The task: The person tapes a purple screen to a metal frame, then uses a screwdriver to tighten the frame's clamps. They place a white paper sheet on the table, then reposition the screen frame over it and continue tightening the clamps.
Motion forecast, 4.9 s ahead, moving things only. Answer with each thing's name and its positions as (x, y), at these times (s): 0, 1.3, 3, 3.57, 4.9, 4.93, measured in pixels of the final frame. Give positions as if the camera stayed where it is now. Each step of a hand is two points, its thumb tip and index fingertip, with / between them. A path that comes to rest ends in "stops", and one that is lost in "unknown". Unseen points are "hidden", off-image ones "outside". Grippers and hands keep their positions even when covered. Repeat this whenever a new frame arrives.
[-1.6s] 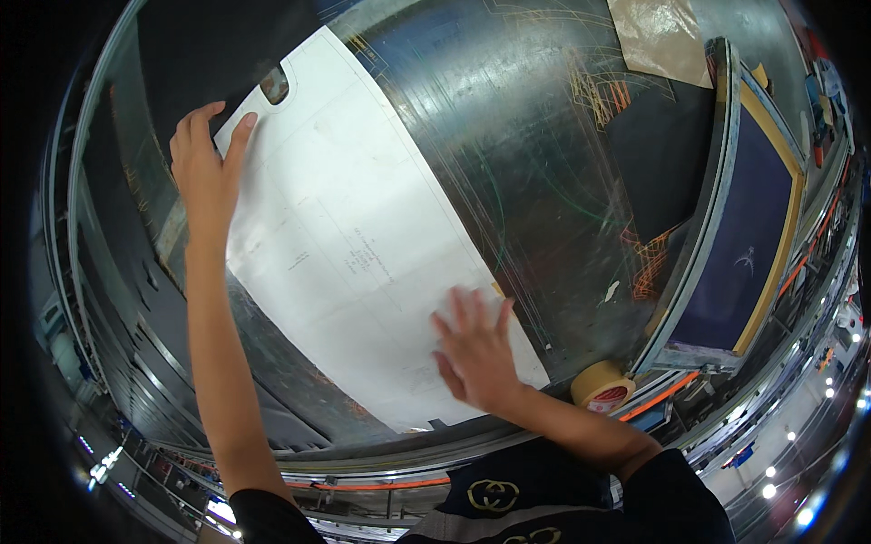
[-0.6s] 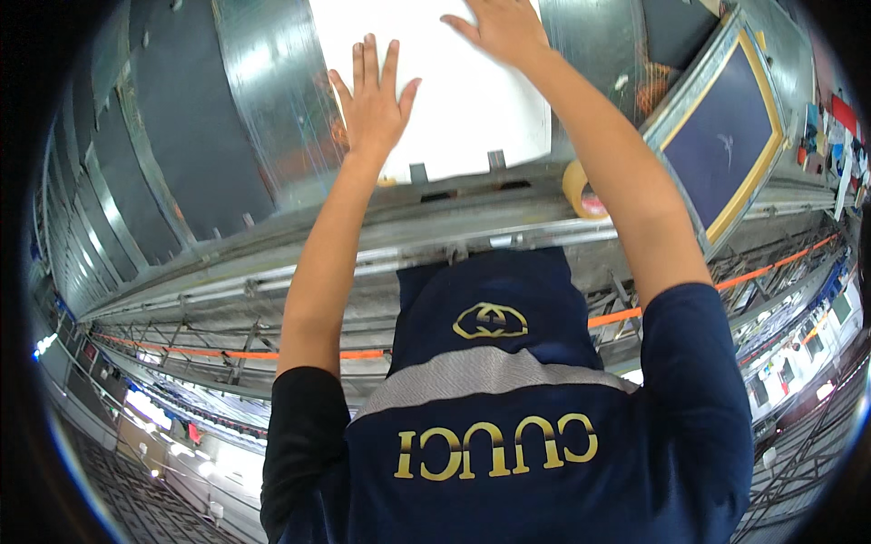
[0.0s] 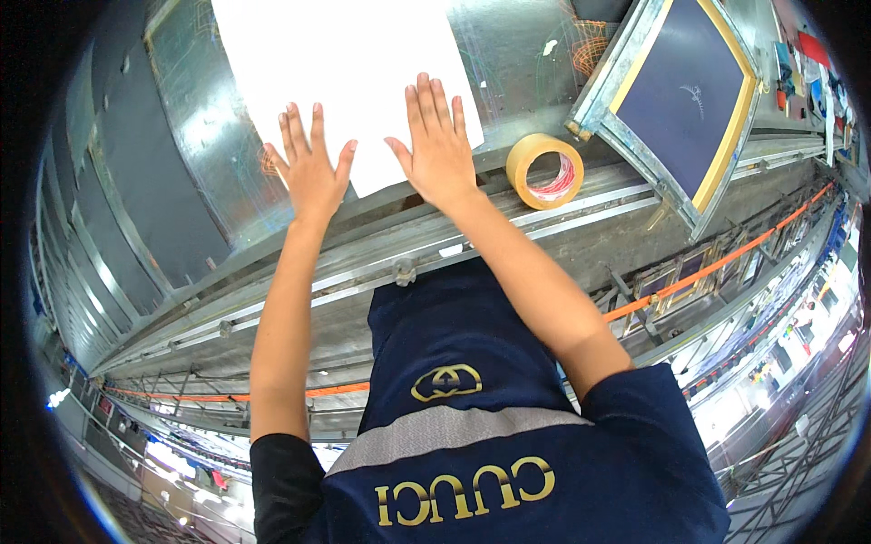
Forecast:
purple printing screen in metal frame: (683, 92) (683, 82) (363, 52) (349, 82) (357, 94) (358, 94)
left hand: (357, 142)/(317, 105) (620, 67)/(584, 57) (303, 185)/(267, 195) (296, 205)/(252, 200) (284, 190)/(247, 174) (284, 190)/(247, 174)
right hand: (391, 141)/(415, 89) (713, 176)/(708, 174) (503, 99)/(536, 60) (479, 119)/(509, 77) (490, 117)/(519, 75) (490, 118)/(518, 75)

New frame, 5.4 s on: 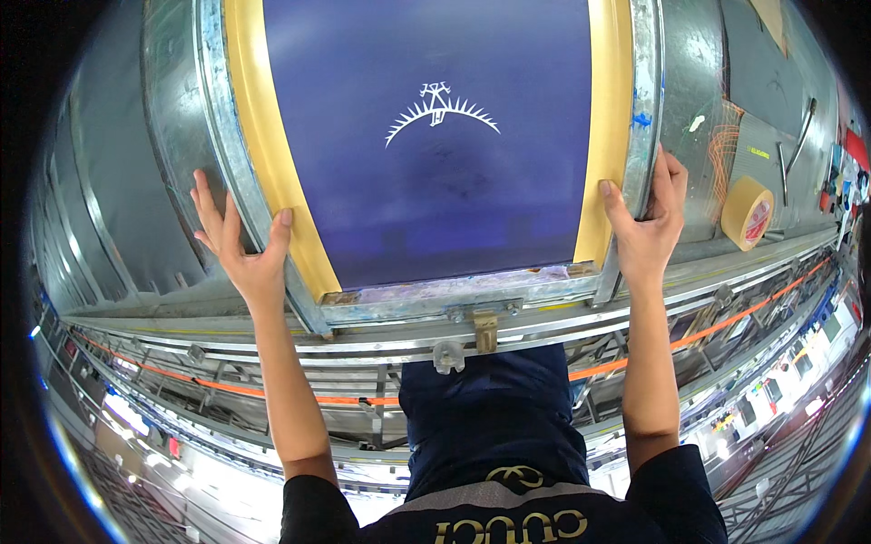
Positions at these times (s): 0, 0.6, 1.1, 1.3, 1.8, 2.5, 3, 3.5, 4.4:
left hand: (285, 210)/(239, 177) (279, 211)/(238, 178) (277, 210)/(228, 178) (305, 214)/(230, 180) (458, 255)/(424, 166) (458, 257)/(422, 167) unknown

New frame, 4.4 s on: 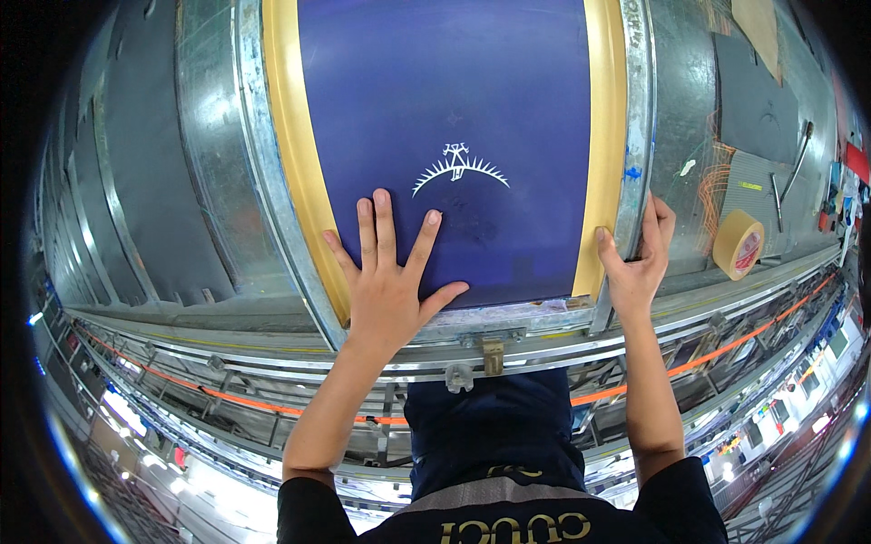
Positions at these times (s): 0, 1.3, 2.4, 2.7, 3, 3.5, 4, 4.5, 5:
screwdriver with orange and black handle: hidden (857, 247) (822, 267) (653, 442) (513, 445) (453, 426) (559, 432) (607, 444) (608, 434)
left hand: (465, 287)/(437, 212) (660, 247)/(668, 191) (667, 295)/(679, 263) (347, 323)/(333, 310) (324, 315)/(316, 305) (338, 318)/(313, 302) (528, 361)/(531, 345) (628, 302)/(604, 277) (627, 302)/(599, 284)
right hand: (602, 235)/(641, 188) (792, 239)/(803, 231) (803, 260)/(801, 243) (627, 381)/(639, 350) (504, 419)/(513, 402) (457, 417)/(464, 406) (535, 404)/(548, 387) (547, 396)/(571, 386) (540, 387)/(566, 376)

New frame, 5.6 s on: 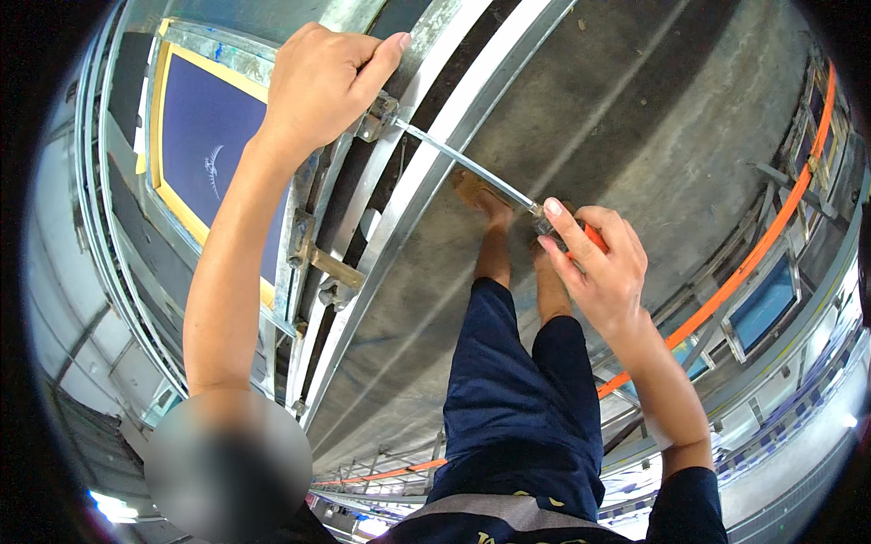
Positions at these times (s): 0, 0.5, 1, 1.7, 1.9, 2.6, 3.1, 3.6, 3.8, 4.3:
screwdriver with orange and black handle: (532, 208) (537, 208) (534, 202) (458, 387) (415, 384) (391, 370) (391, 365) (394, 375) (445, 411) (324, 28)
left hand: (406, 43)/(352, 79) (408, 45)/(358, 81) (411, 38)/(360, 77) (263, 319)/(261, 311) (264, 305)/(267, 304) (269, 303)/(265, 284) (270, 302)/(267, 287) (275, 297)/(265, 282) (276, 296)/(263, 286) (264, 296)/(262, 300)
right hand: (547, 237)/(545, 200) (546, 252)/(555, 225) (549, 244)/(563, 208) (486, 406)/(477, 376) (442, 404)/(424, 382) (414, 386)/(394, 376) (411, 382)/(389, 375) (412, 396)/(398, 365) (458, 433)/(445, 405) (293, 89)/(307, 78)

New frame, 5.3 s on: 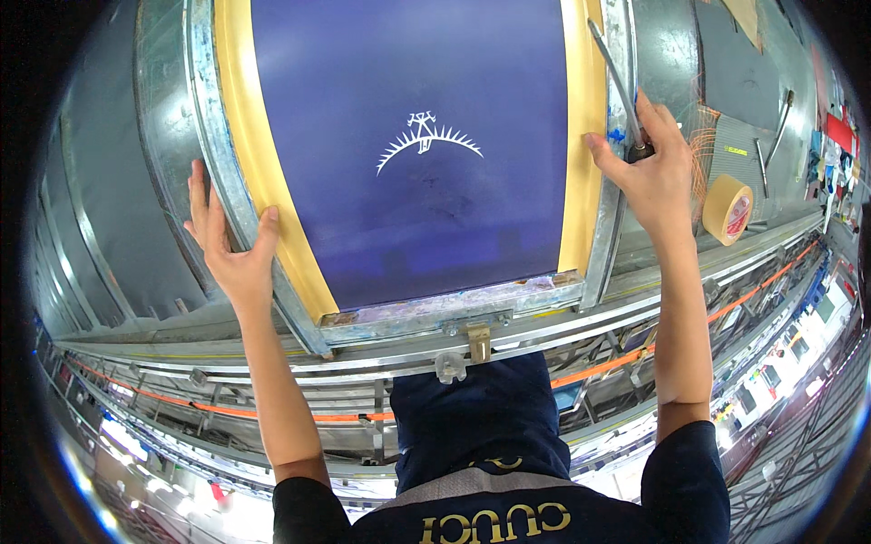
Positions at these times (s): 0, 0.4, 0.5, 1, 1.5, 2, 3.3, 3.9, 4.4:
left hand: (270, 208)/(228, 168) (266, 210)/(226, 170) (265, 210)/(224, 170) (265, 212)/(224, 171) (317, 217)/(241, 174) (451, 258)/(418, 178) (445, 258)/(402, 178) (442, 257)/(401, 178) (453, 254)/(428, 170)
right hand: (594, 141)/(632, 87) (598, 141)/(634, 89) (598, 141)/(634, 89) (597, 145)/(630, 90) (599, 141)/(629, 91) (607, 136)/(626, 113) (599, 145)/(628, 96) (599, 146)/(627, 92) (608, 143)/(627, 102)

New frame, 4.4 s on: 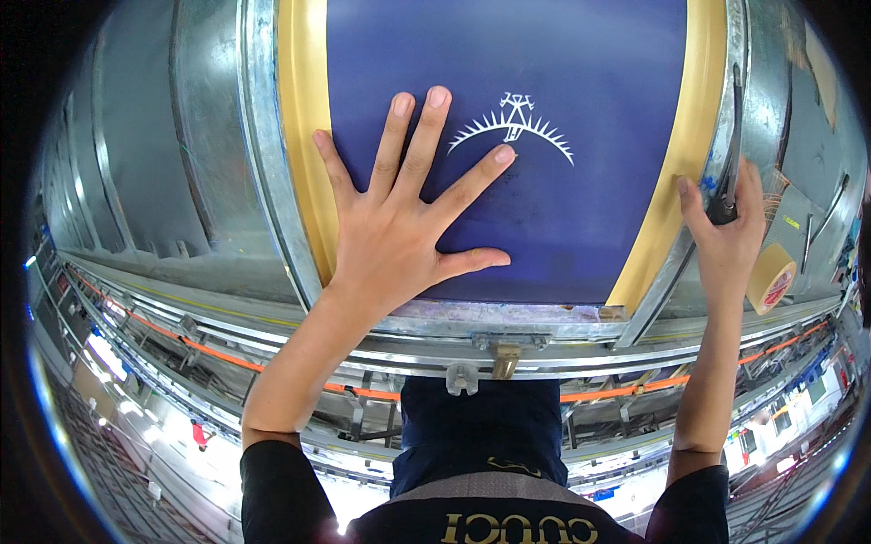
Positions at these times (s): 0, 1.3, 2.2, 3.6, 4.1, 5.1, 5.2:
screwdriver with orange and black handle: (725, 194) (725, 197) (715, 349) (367, 385) (364, 377) (406, 442) (433, 449)
right hand: (689, 182)/(716, 146) (687, 183)/(716, 142) (695, 336)/(717, 309) (366, 394)/(370, 377) (358, 383)/(364, 376) (415, 450)/(398, 435) (440, 462)/(426, 447)

